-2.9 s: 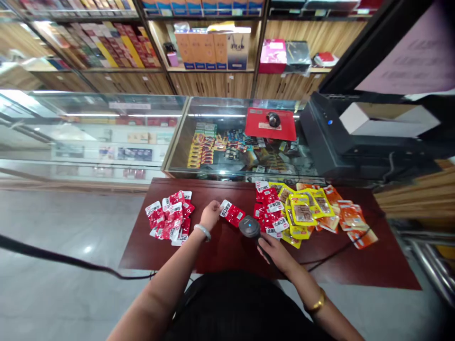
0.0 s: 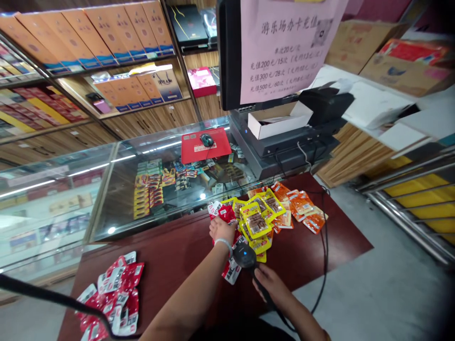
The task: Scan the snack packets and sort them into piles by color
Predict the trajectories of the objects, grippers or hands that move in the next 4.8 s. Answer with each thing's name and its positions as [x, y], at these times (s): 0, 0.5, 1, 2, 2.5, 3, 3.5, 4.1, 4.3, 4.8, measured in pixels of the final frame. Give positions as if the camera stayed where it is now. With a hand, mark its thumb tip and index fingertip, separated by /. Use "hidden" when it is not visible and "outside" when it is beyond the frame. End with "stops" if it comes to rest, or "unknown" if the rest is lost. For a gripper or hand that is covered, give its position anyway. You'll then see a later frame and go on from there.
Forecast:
handheld barcode scanner: [245, 257] [221, 251] [166, 292] [231, 263] [219, 274] [187, 298] [217, 279] [243, 266] [239, 262] [198, 277]
red snack packet: [226, 216] [210, 240] [158, 286] [154, 297] stops
red snack packet: hidden hidden hidden [228, 240] [211, 247] [152, 276] [148, 275] stops
red snack packet: hidden hidden hidden hidden hidden hidden hidden [224, 252] [223, 261] [181, 271]
left hand: [236, 221]/[220, 220] [209, 248]/[206, 247] [149, 297]/[148, 296] [228, 245]/[231, 234] [202, 252]/[201, 254] [143, 283]/[143, 285] [212, 261]/[212, 255] [229, 257]/[226, 237] [223, 260]/[222, 253] [180, 279]/[179, 278]
right hand: [255, 268]/[251, 273] [230, 263]/[231, 269] [173, 308]/[177, 299] [237, 280]/[240, 284] [226, 289]/[227, 290] [195, 313]/[199, 306] [225, 294]/[227, 294] [252, 282]/[253, 288] [247, 278]/[249, 285] [206, 293]/[208, 290]

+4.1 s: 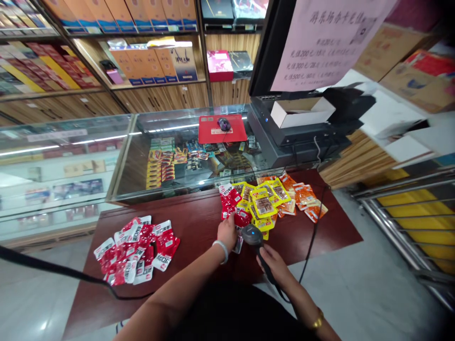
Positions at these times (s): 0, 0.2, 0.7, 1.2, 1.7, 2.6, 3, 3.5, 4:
handheld barcode scanner: [252, 236] [249, 232] [213, 238] [214, 244] [240, 232] [200, 251] [235, 240] [241, 241] [197, 253]
red snack packet: [232, 225] [231, 233] [194, 235] [155, 260] [155, 260] hidden hidden hidden hidden
red snack packet: hidden hidden hidden hidden [234, 242] [165, 237] [162, 235] stops
red snack packet: hidden hidden hidden hidden hidden [239, 226] [239, 226] [231, 227] [191, 233]
left hand: [236, 231]/[234, 214] [230, 233]/[229, 226] [193, 241]/[190, 241] [188, 247]/[184, 237] [228, 244]/[228, 236] [164, 238]/[162, 241] [225, 225]/[229, 217] [226, 230]/[226, 229] [187, 235]/[184, 240]
right hand: [260, 247]/[259, 254] [257, 243]/[256, 251] [221, 250]/[220, 250] [223, 255]/[222, 255] [247, 243]/[249, 250] [210, 260]/[210, 258] [244, 249]/[240, 251] [250, 251]/[246, 253] [207, 262]/[207, 262]

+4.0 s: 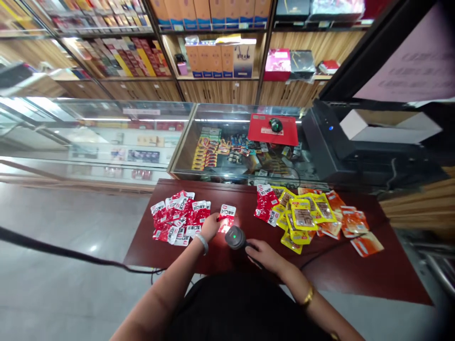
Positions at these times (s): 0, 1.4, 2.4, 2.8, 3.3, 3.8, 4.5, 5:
handheld barcode scanner: [235, 238] hidden [228, 228] [242, 227] [267, 232] [247, 231] [233, 231] [264, 250]
red snack packet: hidden [255, 204] [179, 202] [185, 200] hidden hidden hidden hidden
red snack packet: hidden [258, 208] [258, 208] [258, 208] [258, 206] [237, 211] [183, 205] [191, 207]
left hand: [223, 218]/[219, 222] [261, 212]/[259, 199] [188, 208]/[184, 210] [193, 200]/[187, 196] [261, 210]/[256, 200] [233, 208]/[232, 206] [187, 210]/[179, 203] [266, 237]/[267, 225]

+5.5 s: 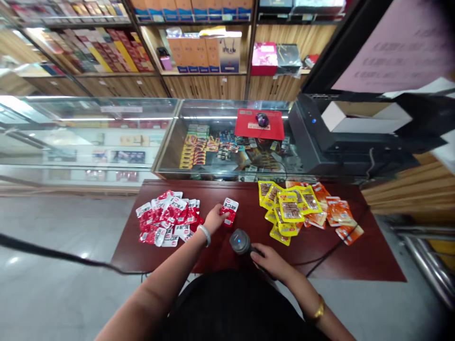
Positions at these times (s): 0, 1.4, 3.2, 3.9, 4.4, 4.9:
handheld barcode scanner: [240, 242] [222, 234] [274, 224] [238, 213] [269, 214] [284, 218]
red snack packet: [229, 211] [164, 221] hidden hidden hidden hidden
yellow snack packet: hidden hidden [257, 199] [213, 195] [215, 190] [215, 190]
left hand: [228, 213]/[225, 211] [161, 225]/[154, 226] [256, 194]/[253, 197] [213, 192]/[211, 192] [262, 198]/[262, 195] [259, 199]/[257, 200]
right hand: [250, 253]/[246, 251] [228, 246]/[229, 244] [287, 236]/[281, 240] [247, 221]/[245, 227] [278, 225]/[275, 232] [294, 229]/[289, 237]

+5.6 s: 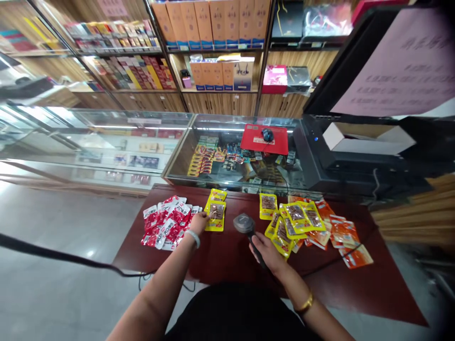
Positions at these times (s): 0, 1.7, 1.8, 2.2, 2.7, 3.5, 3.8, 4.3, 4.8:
handheld barcode scanner: [245, 224] [238, 225] [232, 225] [236, 226] [273, 228] [282, 235] [251, 233] [229, 235] [245, 232]
yellow snack packet: [215, 215] [211, 206] stops
yellow snack packet: [268, 206] [222, 226] [216, 227] [207, 224] [208, 218] stops
yellow snack packet: hidden hidden hidden hidden hidden [252, 216] [233, 219] [209, 236] [203, 234]
left hand: [214, 217]/[212, 219] [217, 230]/[215, 226] [212, 229]/[209, 226] [200, 227]/[194, 223] [251, 225]/[252, 223] [250, 219]/[247, 220] [229, 223]/[228, 226] [205, 241]/[205, 243] [204, 237]/[199, 232]
right hand: [252, 236]/[252, 242] [245, 235]/[244, 243] [240, 236]/[238, 241] [244, 238]/[241, 240] [282, 242]/[279, 251] [292, 249]/[287, 257] [260, 246]/[256, 250] [237, 245]/[234, 247] [255, 245]/[251, 248]

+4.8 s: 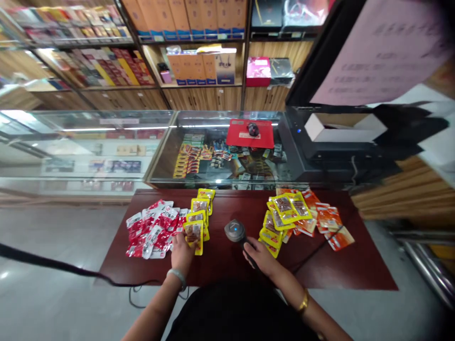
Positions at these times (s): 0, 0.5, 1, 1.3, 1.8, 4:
handheld barcode scanner: [235, 231] [293, 226] [306, 232] [299, 231] [239, 233] [298, 235]
yellow snack packet: [284, 208] [284, 208] [288, 204] [290, 208] [220, 236] [208, 218]
yellow snack packet: hidden hidden hidden hidden [282, 218] [288, 209]
left hand: [194, 240]/[189, 235] [274, 214]/[274, 219] [283, 211]/[281, 212] [285, 210]/[281, 211] [215, 240]/[209, 242] [277, 210]/[273, 211]
right hand: [245, 243]/[242, 246] [304, 240]/[296, 246] [317, 246]/[306, 250] [309, 246]/[300, 249] [249, 244]/[249, 251] [307, 249]/[300, 258]

